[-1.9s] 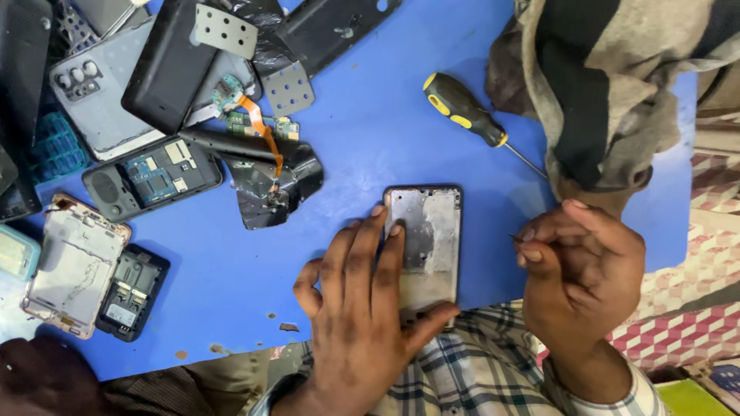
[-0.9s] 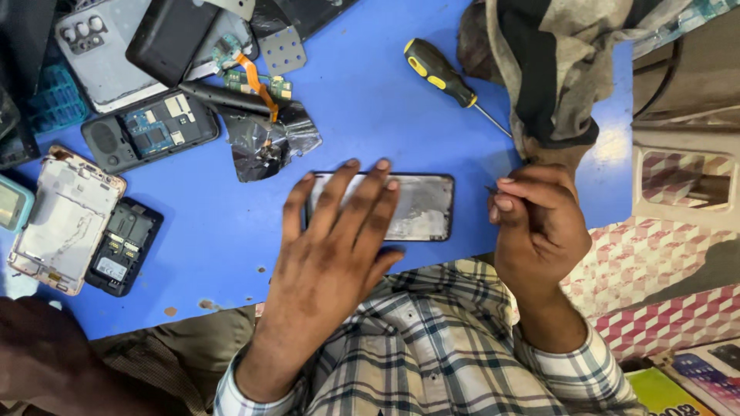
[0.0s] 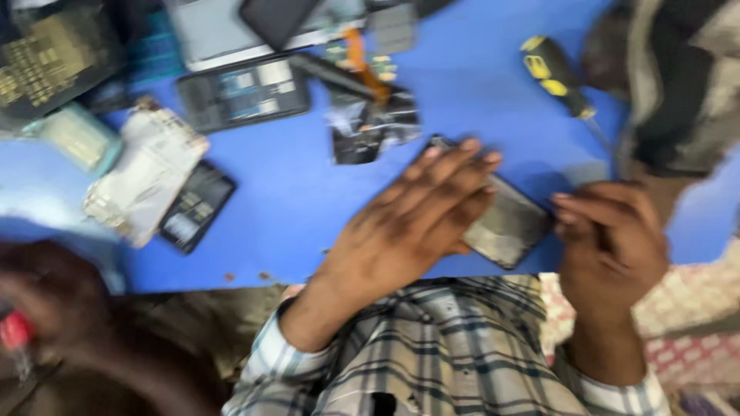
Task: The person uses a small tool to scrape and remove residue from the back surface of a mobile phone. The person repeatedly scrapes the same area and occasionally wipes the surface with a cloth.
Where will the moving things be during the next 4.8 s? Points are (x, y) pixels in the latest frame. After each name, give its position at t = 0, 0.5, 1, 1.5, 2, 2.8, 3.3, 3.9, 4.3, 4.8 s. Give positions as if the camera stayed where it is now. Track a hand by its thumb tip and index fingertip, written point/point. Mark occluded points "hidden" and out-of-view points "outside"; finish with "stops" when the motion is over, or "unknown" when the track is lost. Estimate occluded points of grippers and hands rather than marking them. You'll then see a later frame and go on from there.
phone chassis with silver back plate: (491, 210) (473, 199) (477, 192) (505, 195) (501, 205) (496, 200) (494, 199) stops
left hand: (469, 261)/(487, 186) (465, 225)/(472, 182) (474, 227)/(456, 163) (501, 238)/(468, 154) (477, 231)/(485, 160) (473, 210)/(491, 167) (474, 208)/(489, 168) stops
right hand: (570, 201)/(565, 202) (593, 200)/(576, 192) (559, 200)/(551, 194) (596, 222)/(592, 218) (559, 218)/(550, 210) (548, 218)/(529, 208) (540, 221)/(522, 209) stops

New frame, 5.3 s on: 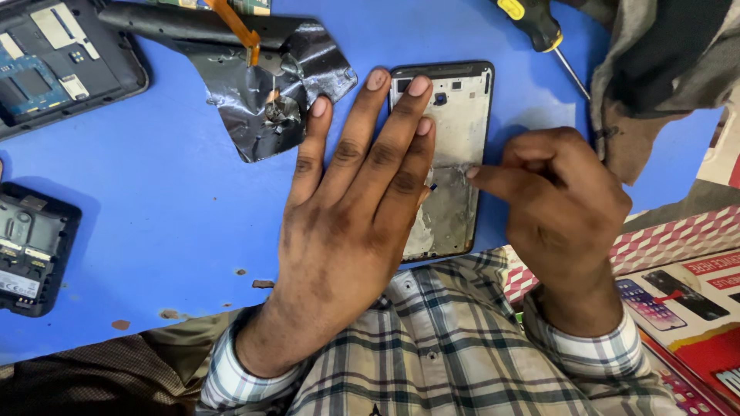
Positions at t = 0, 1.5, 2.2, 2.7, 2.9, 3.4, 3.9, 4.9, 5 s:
phone chassis with silver back plate: (442, 163) (442, 162) (443, 159) (444, 163) (446, 161) (450, 153) (457, 154) (448, 159) (447, 159)
small thin scraper blade: (464, 171) (460, 208) (467, 161) (465, 175) (455, 177) (466, 168) (484, 164) (465, 175) (457, 183)
left hand: (416, 180)/(424, 127) (397, 179)/(420, 124) (393, 175)/(421, 119) (396, 172)/(418, 108) (407, 174)/(405, 103) (441, 197)/(409, 104) (458, 220)/(420, 111) (446, 215)/(411, 114) (445, 216)/(408, 114)
right hand: (501, 169)/(479, 169) (478, 203)/(471, 201) (501, 158)/(480, 161) (487, 174)/(475, 172) (491, 173)/(476, 174) (491, 156)/(491, 156) (508, 166)/(506, 156) (479, 177)/(477, 164) (474, 183)/(472, 172)

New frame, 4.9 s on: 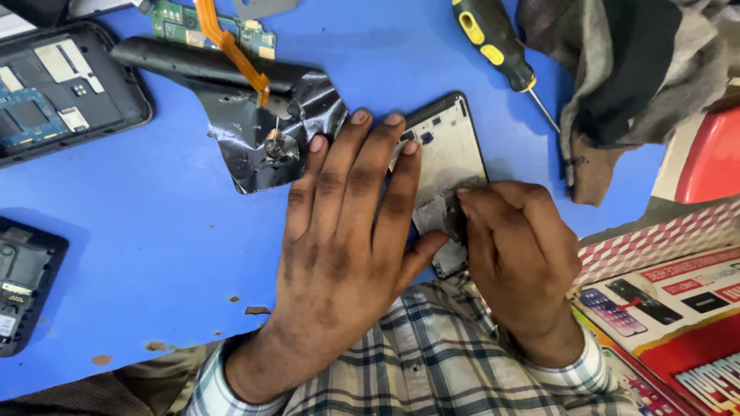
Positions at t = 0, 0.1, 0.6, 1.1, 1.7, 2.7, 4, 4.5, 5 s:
phone chassis with silver back plate: (442, 187) (441, 188) (434, 189) (436, 191) (432, 193) stops
small thin scraper blade: (454, 200) (447, 208) (452, 202) (463, 197) (453, 204) (446, 213) stops
left hand: (438, 238)/(409, 147) (437, 238)/(407, 147) (434, 241)/(399, 147) (436, 244)/(398, 151) stops
right hand: (467, 202)/(466, 191) (462, 207)/(461, 198) (466, 203)/(465, 191) (471, 203)/(473, 191) (465, 209)/(465, 195) (463, 213)/(460, 200) (468, 212)/(469, 201) (465, 216)/(461, 206) (466, 216)/(461, 205)

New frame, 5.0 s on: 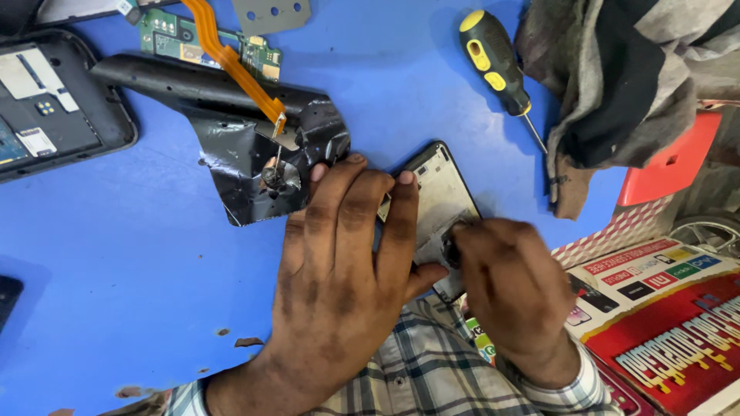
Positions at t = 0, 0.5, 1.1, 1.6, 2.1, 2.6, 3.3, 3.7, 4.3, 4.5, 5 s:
right hand: (463, 238)/(462, 230) (455, 251)/(459, 237) (462, 248)/(467, 239) (459, 246)/(460, 237) (457, 246)/(460, 237) (455, 251)/(459, 240) (467, 240)/(474, 231) (459, 245)/(468, 240) stops

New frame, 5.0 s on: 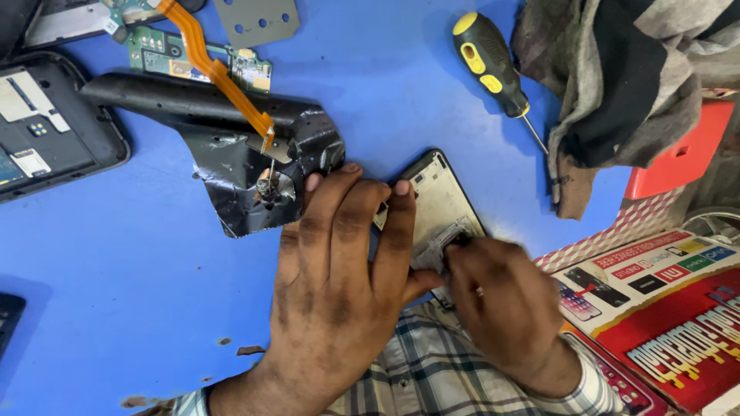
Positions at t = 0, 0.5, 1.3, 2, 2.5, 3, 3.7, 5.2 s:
phone chassis with silver back plate: (435, 228) (436, 225) (449, 231) (449, 233) (448, 234) (448, 234) (443, 233) (440, 228)
left hand: (440, 283)/(397, 191) (442, 282)/(399, 189) (447, 290)/(428, 191) (449, 284)/(424, 193) (448, 283)/(425, 194) (446, 284)/(423, 193) (441, 300)/(420, 190) (424, 279)/(416, 182)
right hand: (455, 253)/(463, 243) (469, 243)/(478, 241) (502, 228)/(494, 219) (495, 241)/(486, 220) (499, 239)/(487, 221) (491, 249)/(480, 226) (472, 253)/(460, 236) (426, 275)/(431, 260)

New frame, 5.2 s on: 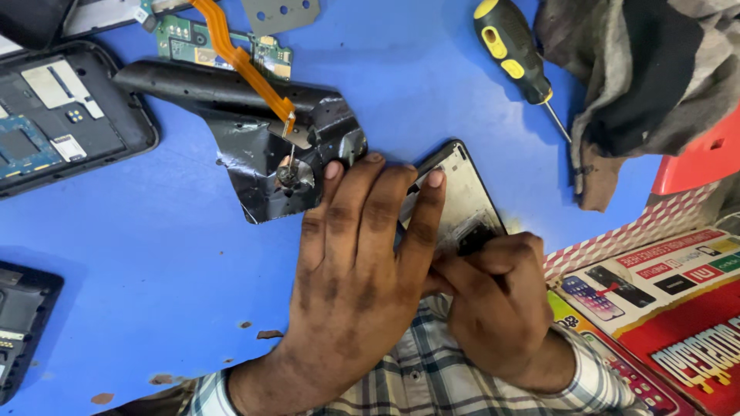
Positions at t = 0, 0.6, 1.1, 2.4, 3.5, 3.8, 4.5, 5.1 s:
left hand: (438, 271)/(432, 172) (457, 282)/(435, 176) (450, 290)/(435, 180) (451, 295)/(438, 184) (451, 299)/(440, 183) (451, 299)/(441, 184) stops
right hand: (440, 268)/(446, 252) (448, 269)/(450, 255) (460, 267)/(460, 253) (478, 261)/(478, 244) (479, 263)/(472, 249) (480, 274)/(473, 259) (481, 278)/(475, 265) (478, 267)/(477, 258)

